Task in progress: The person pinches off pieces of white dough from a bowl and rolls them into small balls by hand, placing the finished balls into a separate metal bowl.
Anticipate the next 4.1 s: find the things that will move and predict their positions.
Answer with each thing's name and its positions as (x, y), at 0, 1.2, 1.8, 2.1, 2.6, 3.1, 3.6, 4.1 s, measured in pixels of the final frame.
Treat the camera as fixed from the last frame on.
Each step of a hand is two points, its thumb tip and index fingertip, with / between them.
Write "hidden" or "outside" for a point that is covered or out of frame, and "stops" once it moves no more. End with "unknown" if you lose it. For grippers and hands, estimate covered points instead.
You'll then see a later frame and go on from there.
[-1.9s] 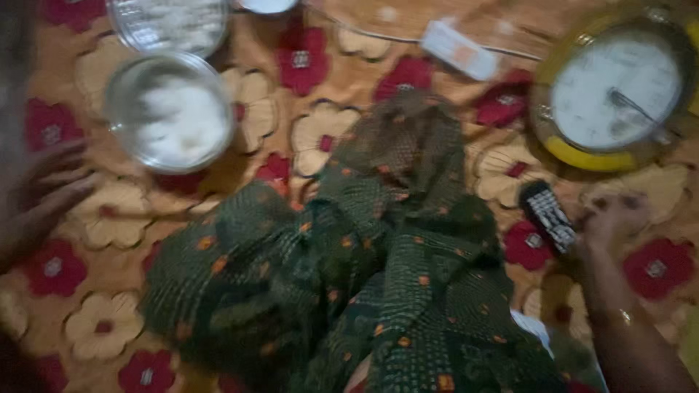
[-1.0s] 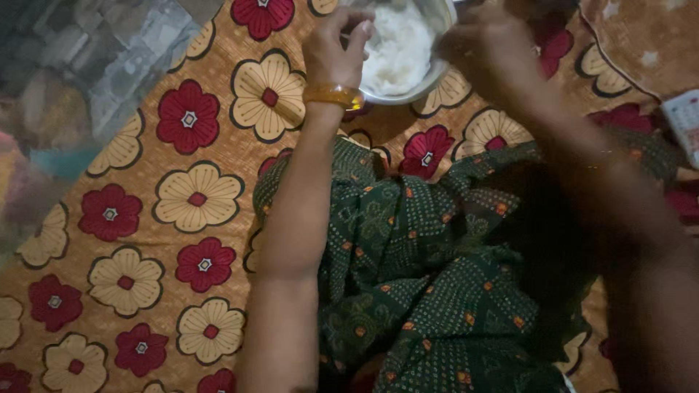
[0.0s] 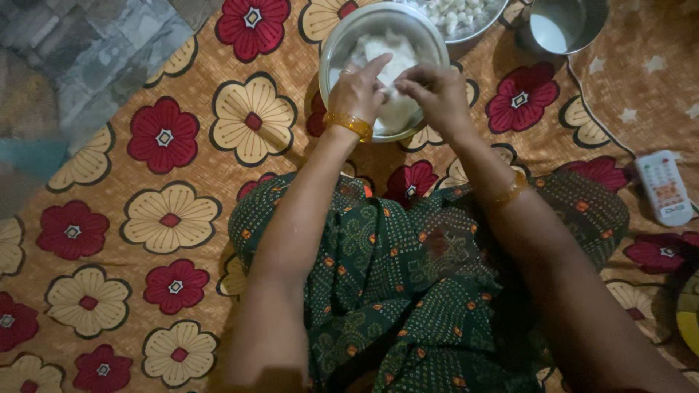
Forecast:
left hand: (383, 93)/(388, 54) (360, 97)/(364, 46) (358, 94)/(360, 44) (357, 74)/(365, 34) (392, 88)/(391, 60) (388, 81)/(389, 61) (390, 77)/(385, 70) (394, 76)/(393, 72)
right hand: (400, 83)/(401, 77) (376, 97)/(376, 90) (393, 78)/(394, 73) (409, 70)/(412, 66) (409, 78)/(409, 70) (401, 81)/(402, 69) (400, 81)/(401, 73) (402, 78)/(406, 67)

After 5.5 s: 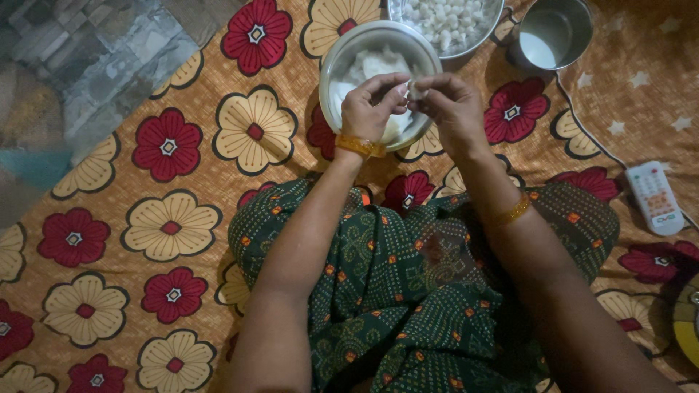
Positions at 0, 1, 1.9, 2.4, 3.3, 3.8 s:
small white dough piece: (412, 92) (405, 89) (402, 97) (397, 91) (404, 91) (415, 93)
left hand: (401, 88)/(405, 77) (396, 85)/(400, 82) (396, 95)/(394, 82) (392, 89)/(386, 75) (399, 91)/(390, 71) (407, 95)/(395, 74)
right hand: (424, 90)/(424, 84) (422, 95)/(416, 86) (427, 85)/(435, 65) (548, 50)/(592, 26) (411, 100)/(418, 81) (419, 90)/(422, 92)

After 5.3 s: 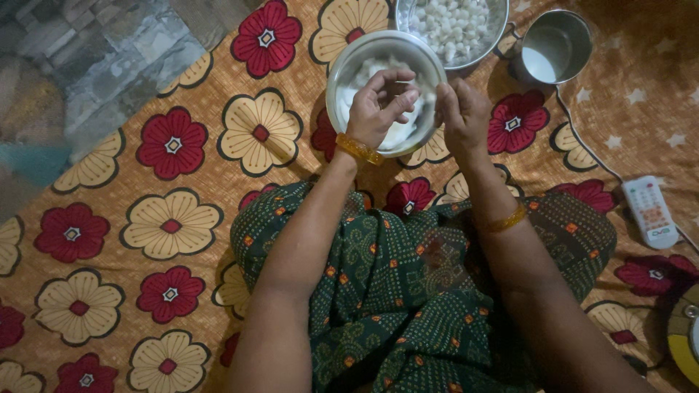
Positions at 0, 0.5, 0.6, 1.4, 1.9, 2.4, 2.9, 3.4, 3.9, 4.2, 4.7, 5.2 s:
small white dough piece: hidden hidden hidden hidden hidden hidden hidden (408, 108) (417, 96) (415, 94) (408, 92) (415, 94)
left hand: (412, 96)/(410, 75) (380, 79)/(379, 67) (378, 77)/(377, 66) (346, 62)/(348, 56) (365, 99)/(373, 73) (365, 97)/(377, 74) (395, 120)/(403, 73) (386, 115)/(384, 66) (400, 97)/(404, 71) (412, 103)/(413, 78) (403, 95)/(403, 79) (411, 96)/(407, 91)
right hand: (444, 85)/(443, 107) outside/(483, 17) outside (401, 101)/(401, 101) (407, 107)/(406, 103) (400, 125)/(397, 108) (404, 115)/(404, 110) (410, 102)/(415, 101) (429, 90)/(428, 91) (425, 92)/(424, 92) (414, 97)/(410, 91) (418, 96)/(422, 90)

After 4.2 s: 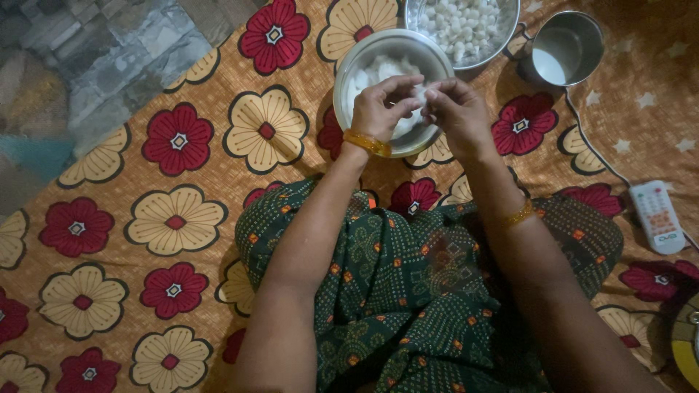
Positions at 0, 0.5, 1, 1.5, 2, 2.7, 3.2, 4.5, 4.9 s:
left hand: (419, 102)/(421, 77) (411, 95)/(410, 78) (419, 96)/(414, 90) (407, 91)/(418, 84) (412, 90)/(418, 80) (407, 84)/(414, 77) (408, 95)/(407, 75) (411, 95)/(402, 71) (412, 93)/(407, 67)

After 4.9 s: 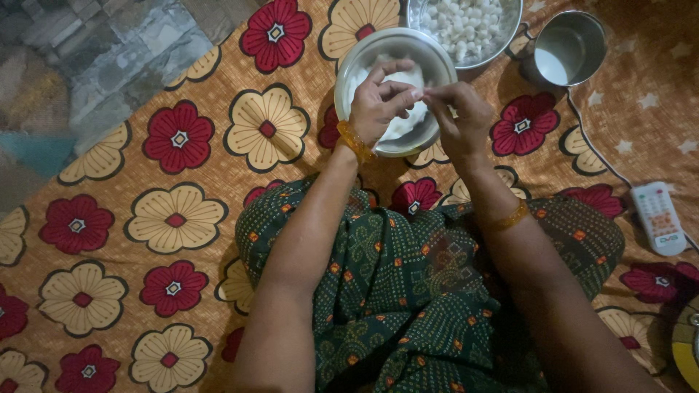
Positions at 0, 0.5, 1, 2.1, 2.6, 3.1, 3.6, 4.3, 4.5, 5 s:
left hand: (414, 93)/(408, 67) (420, 97)/(416, 63) (414, 93)/(409, 63) (390, 71)/(385, 53) (393, 76)/(387, 55) (394, 106)/(397, 62) (389, 119)/(404, 79) (399, 95)/(414, 61) (419, 106)/(425, 71) (426, 107)/(424, 83)
right hand: (426, 96)/(432, 92) (434, 90)/(431, 100) (443, 85)/(435, 83) unknown

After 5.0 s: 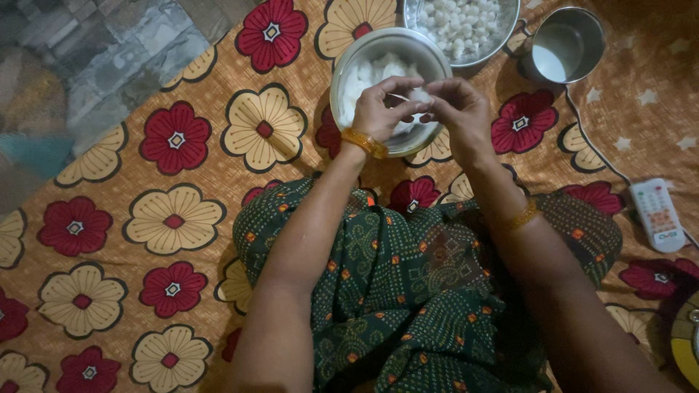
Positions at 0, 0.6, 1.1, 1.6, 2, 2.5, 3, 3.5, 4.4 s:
left hand: (422, 106)/(420, 82) (421, 103)/(419, 91) (418, 100)/(418, 89) (420, 101)/(415, 93) (413, 96)/(423, 89) (402, 85)/(418, 79) (416, 98)/(420, 82) (412, 95)/(416, 87) (409, 98)/(404, 78)

